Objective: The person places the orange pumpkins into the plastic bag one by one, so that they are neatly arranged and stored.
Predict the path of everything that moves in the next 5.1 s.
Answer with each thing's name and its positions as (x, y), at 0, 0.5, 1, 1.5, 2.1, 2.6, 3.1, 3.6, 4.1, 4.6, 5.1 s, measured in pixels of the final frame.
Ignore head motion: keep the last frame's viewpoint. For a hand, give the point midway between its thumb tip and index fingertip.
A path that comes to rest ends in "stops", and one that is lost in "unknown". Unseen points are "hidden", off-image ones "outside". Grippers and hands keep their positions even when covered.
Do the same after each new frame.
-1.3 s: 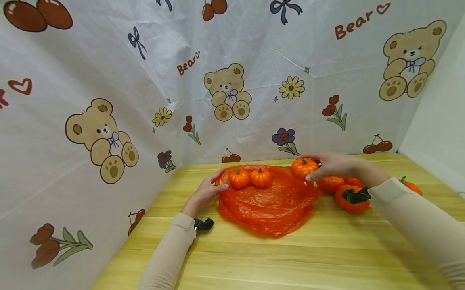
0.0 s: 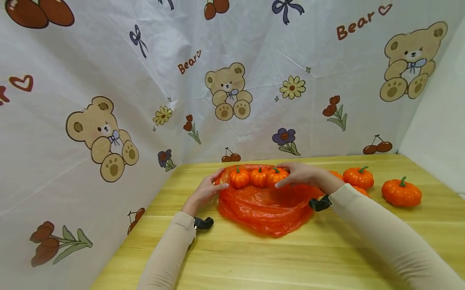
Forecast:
right hand: (277, 178) (280, 177) (283, 176) (285, 177) (288, 180) (290, 179) (289, 176) (290, 176) (299, 176) (319, 180) (344, 178)

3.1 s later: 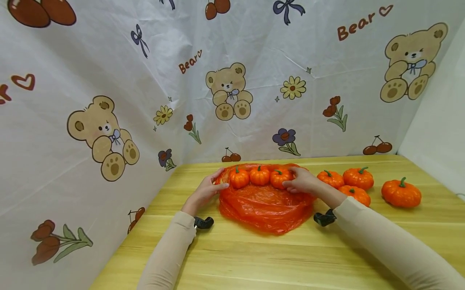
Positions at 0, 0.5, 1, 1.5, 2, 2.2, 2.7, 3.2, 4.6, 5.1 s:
right hand: (289, 177) (290, 176) (299, 176) (319, 180) (344, 178) (355, 177) (378, 172) (393, 169) (393, 187) (394, 187)

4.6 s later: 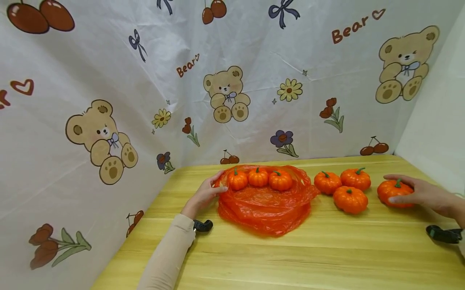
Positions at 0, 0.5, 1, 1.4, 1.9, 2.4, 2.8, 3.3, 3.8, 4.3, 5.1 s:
small orange pumpkin: (395, 193) (396, 192) (395, 181) (380, 172) (361, 168) (346, 164) (333, 162) (318, 161) (298, 163) (282, 167) (256, 175)
right hand: (389, 187) (391, 187) (390, 175) (378, 169) (361, 164) (345, 162) (332, 160) (316, 161) (296, 163) (281, 168) (255, 177)

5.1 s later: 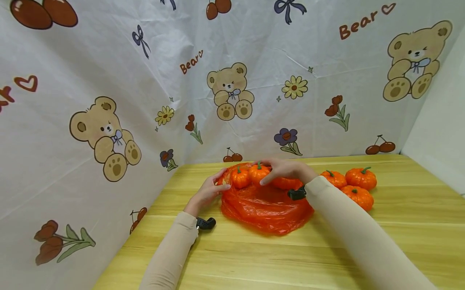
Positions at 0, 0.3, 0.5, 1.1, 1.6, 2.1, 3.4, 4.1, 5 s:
small orange pumpkin: (260, 173) (253, 177) (250, 179) (243, 187) (242, 190) stops
right hand: (258, 176) (252, 178) (250, 181) (245, 189) (246, 191) (247, 189) (256, 183) (272, 183) (302, 184)

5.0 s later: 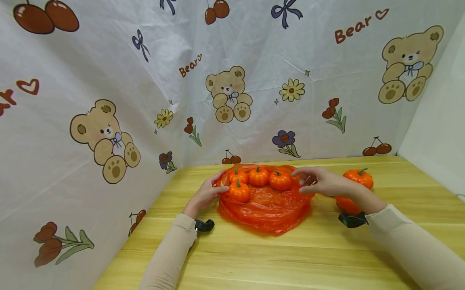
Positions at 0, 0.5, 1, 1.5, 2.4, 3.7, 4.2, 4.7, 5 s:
small orange pumpkin: (349, 205) (349, 205) (349, 205) (349, 205) (353, 202) (356, 203) (349, 193) (334, 185) (329, 183)
right hand: (299, 186) (317, 185) (335, 186) (348, 191) (353, 200) (356, 204) (346, 193) (332, 186) (327, 182)

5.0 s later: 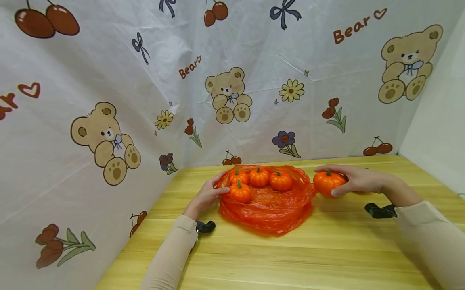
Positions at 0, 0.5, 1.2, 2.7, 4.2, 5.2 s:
small orange pumpkin: (329, 183) (315, 177) (291, 175) (262, 182) (263, 193) (263, 193)
right hand: (327, 182) (313, 179) (293, 176) (264, 183) (263, 189) (278, 183)

